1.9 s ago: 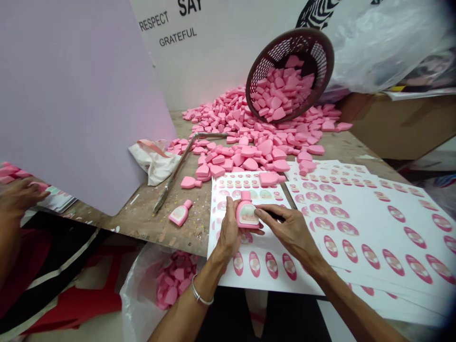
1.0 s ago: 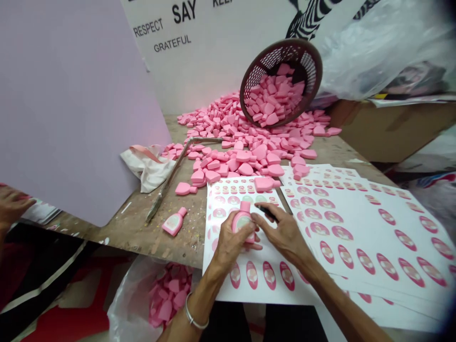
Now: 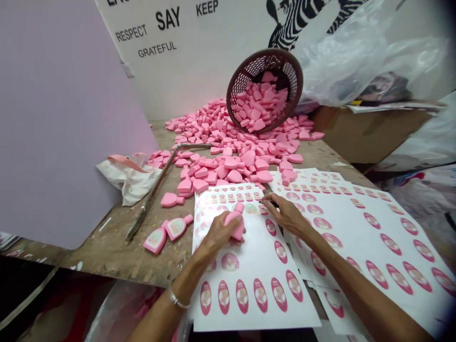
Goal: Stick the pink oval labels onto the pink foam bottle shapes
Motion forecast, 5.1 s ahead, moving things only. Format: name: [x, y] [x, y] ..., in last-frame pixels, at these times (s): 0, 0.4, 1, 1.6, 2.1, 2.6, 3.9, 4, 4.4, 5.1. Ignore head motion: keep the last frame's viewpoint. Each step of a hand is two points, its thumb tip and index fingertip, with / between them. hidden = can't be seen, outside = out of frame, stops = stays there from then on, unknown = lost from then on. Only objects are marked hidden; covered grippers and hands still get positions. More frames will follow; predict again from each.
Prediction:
pink foam bottle: [234, 222] [245, 211] [245, 223] [242, 231] [241, 237] [240, 235] [177, 226] [180, 225] [169, 249] [169, 249]
pink foam bottle: hidden hidden hidden hidden hidden hidden [259, 167] [260, 166] [232, 232] [224, 233]
black tweezers: [271, 202] [265, 204] [265, 219] [281, 228] [269, 238] [267, 236] [252, 177] [253, 175] [256, 212] [253, 225]
pale green label: hidden hidden hidden [256, 225] [242, 238] [241, 236] [176, 224] hidden hidden hidden
left hand: [245, 217]/[243, 222] [252, 199]/[249, 204] [252, 212]/[250, 217] [231, 213]/[250, 223] [224, 217]/[249, 223] [225, 216]/[249, 227] [175, 228]/[172, 225] [188, 223]/[187, 219] [238, 221]/[238, 223] [235, 227]/[231, 224]
right hand: [263, 205]/[260, 203] [263, 204]/[262, 206] [259, 218]/[263, 219] [266, 223]/[264, 219] [253, 232]/[250, 227] [251, 232]/[249, 227] [255, 179]/[253, 175] [252, 177]/[253, 174] [244, 211]/[244, 212] [247, 223]/[250, 226]

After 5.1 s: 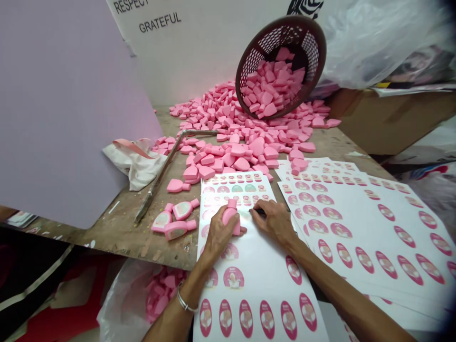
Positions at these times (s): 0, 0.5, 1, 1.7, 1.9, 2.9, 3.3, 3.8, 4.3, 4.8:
pink foam bottle: [231, 218] [230, 217] [228, 218] [234, 221] [233, 220] [185, 228] [175, 218] [169, 230] stops
pink foam bottle: hidden hidden hidden hidden hidden hidden [214, 163] [222, 230] [234, 239] [232, 239]
black tweezers: [259, 211] [256, 210] [270, 211] [262, 225] [261, 224] [243, 199] [205, 172] [277, 218] [347, 221] [405, 204]
white sheet of pink labels: [251, 252] [251, 252] [251, 252] [251, 252] [251, 252] [251, 252] [251, 252] [252, 250] [302, 259] [367, 236]
pale green label: hidden hidden [246, 210] [235, 224] [234, 223] hidden hidden hidden hidden hidden
left hand: [242, 212]/[238, 210] [240, 211]/[237, 210] [232, 207]/[233, 211] [215, 206]/[239, 207] [214, 206]/[237, 206] [190, 218]/[192, 222] [178, 211]/[177, 204] [224, 219]/[229, 221] [248, 235]/[244, 233] [243, 231]/[241, 233]
right hand: [253, 210]/[256, 213] [250, 211]/[255, 211] [255, 209]/[261, 211] [245, 219]/[240, 213] [245, 219]/[240, 215] [232, 200]/[235, 195] [203, 173]/[208, 170] [260, 224]/[270, 219] [337, 219]/[333, 224] [378, 201]/[386, 201]

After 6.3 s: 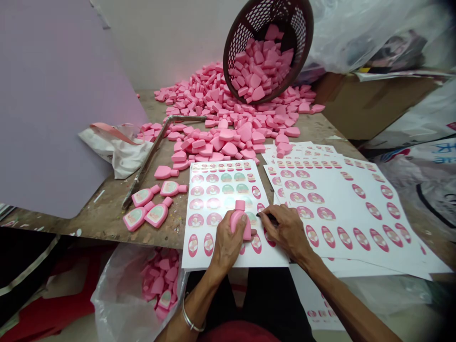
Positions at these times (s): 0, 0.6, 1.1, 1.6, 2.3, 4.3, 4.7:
pink foam bottle: [240, 222] [240, 222] [241, 223] [240, 222] [236, 220] [233, 225] [202, 219]
black tweezers: [268, 217] [268, 209] [268, 212] [267, 212] [274, 215] [259, 213] [251, 199]
pale green label: hidden hidden hidden hidden [254, 217] [235, 226] [202, 219]
left hand: [249, 214]/[246, 214] [247, 214]/[246, 215] [248, 214]/[247, 215] [247, 213]/[246, 214] [238, 210]/[241, 211] [243, 222]/[241, 218] unknown
right hand: [261, 214]/[264, 219] [261, 209]/[262, 210] [259, 211]/[260, 213] [260, 211]/[261, 214] [265, 213]/[271, 213] [262, 215]/[258, 205] [234, 212]/[243, 187]

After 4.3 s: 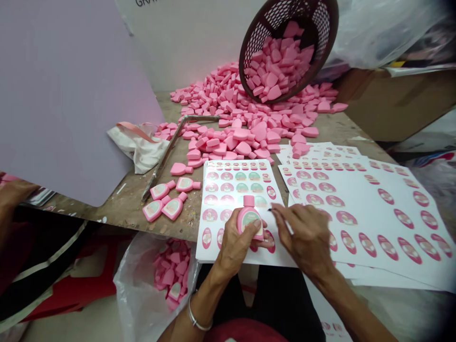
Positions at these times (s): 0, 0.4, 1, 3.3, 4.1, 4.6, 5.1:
pink foam bottle: [186, 184] [186, 184] [186, 184] [186, 184] [186, 184] [186, 184] [178, 190]
pink foam bottle: [249, 220] [219, 214] [186, 207] [188, 205] [188, 205] [188, 205] [179, 217]
pink foam bottle: hidden hidden [244, 146] [236, 216] [239, 223] [147, 249] hidden
black tweezers: [275, 211] [267, 197] [255, 147] [262, 215] [257, 204] [215, 194] [189, 197]
pale green label: [251, 221] [219, 214] [185, 207] [188, 204] [188, 204] [188, 204] [180, 216]
right hand: [278, 212]/[274, 203] [248, 209]/[258, 185] [251, 150]/[255, 150] [247, 211]/[244, 209] [243, 207]/[248, 196] [209, 201]/[207, 185] [190, 212]/[181, 188]

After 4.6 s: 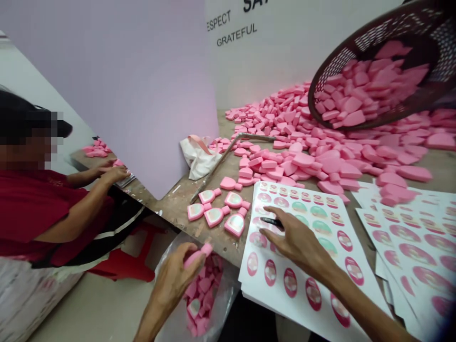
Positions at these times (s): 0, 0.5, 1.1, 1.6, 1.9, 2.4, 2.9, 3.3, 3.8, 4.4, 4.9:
pink foam bottle: [234, 200] [225, 204] hidden hidden hidden hidden hidden hidden hidden hidden hidden
pink foam bottle: [235, 224] [225, 233] hidden hidden hidden hidden hidden hidden hidden hidden hidden
pink foam bottle: [229, 183] [229, 183] [229, 183] [224, 188] [212, 215] [245, 233] [288, 234] [291, 237] [291, 236] [297, 241] [296, 240]
black tweezers: [272, 222] [237, 215] [210, 268] [294, 263] [286, 241] [345, 230] [327, 239] [328, 244] [323, 240] [339, 251] [335, 251]
pale green label: [235, 223] [226, 232] hidden hidden hidden hidden hidden hidden hidden hidden hidden
left hand: [203, 249]/[200, 250] [209, 197]/[214, 200] [180, 227]/[184, 227] [225, 184]/[226, 189] [213, 205]/[211, 214] [249, 230]/[248, 226] [305, 233]/[296, 232] [308, 234]/[299, 235] [307, 235]/[298, 234] [284, 221]/[308, 238] [282, 221]/[306, 236]
right hand: [265, 228]/[263, 209] [237, 231]/[230, 203] [214, 277]/[204, 257] [275, 259]/[270, 259] [272, 239]/[268, 241] [330, 225]/[328, 227] [323, 236]/[320, 238] [321, 238]/[320, 242] [313, 237]/[318, 239] [317, 241]/[308, 236] [313, 240]/[305, 235]

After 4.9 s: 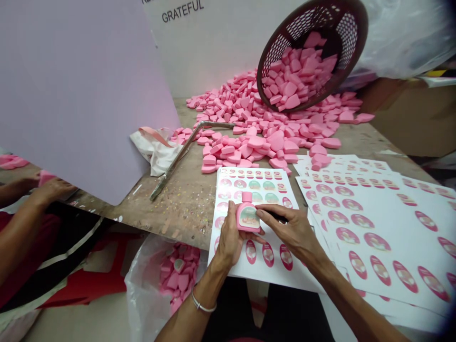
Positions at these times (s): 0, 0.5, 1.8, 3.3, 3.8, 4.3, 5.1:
pink foam bottle: [248, 215] [253, 224] [189, 201] stops
pink foam bottle: hidden hidden [265, 215] [265, 216] [267, 220] [199, 204] [205, 205]
pink foam bottle: hidden hidden hidden hidden hidden [282, 162] [262, 200]
black tweezers: [274, 216] [272, 205] [294, 206] [297, 218] [286, 205] [292, 166] [287, 191]
pale green label: [249, 217] [254, 228] [189, 201] stops
left hand: [235, 200]/[256, 209] [269, 232]/[262, 222] [275, 207]/[271, 210] [250, 199]/[272, 206] [285, 226]/[275, 217] [199, 197]/[194, 193] [275, 197]/[267, 196]
right hand: [258, 211]/[254, 208] [255, 213]/[261, 194] [290, 205]/[289, 206] [279, 213]/[275, 212] [269, 211]/[275, 194] [288, 165]/[292, 167] [284, 191]/[283, 192]

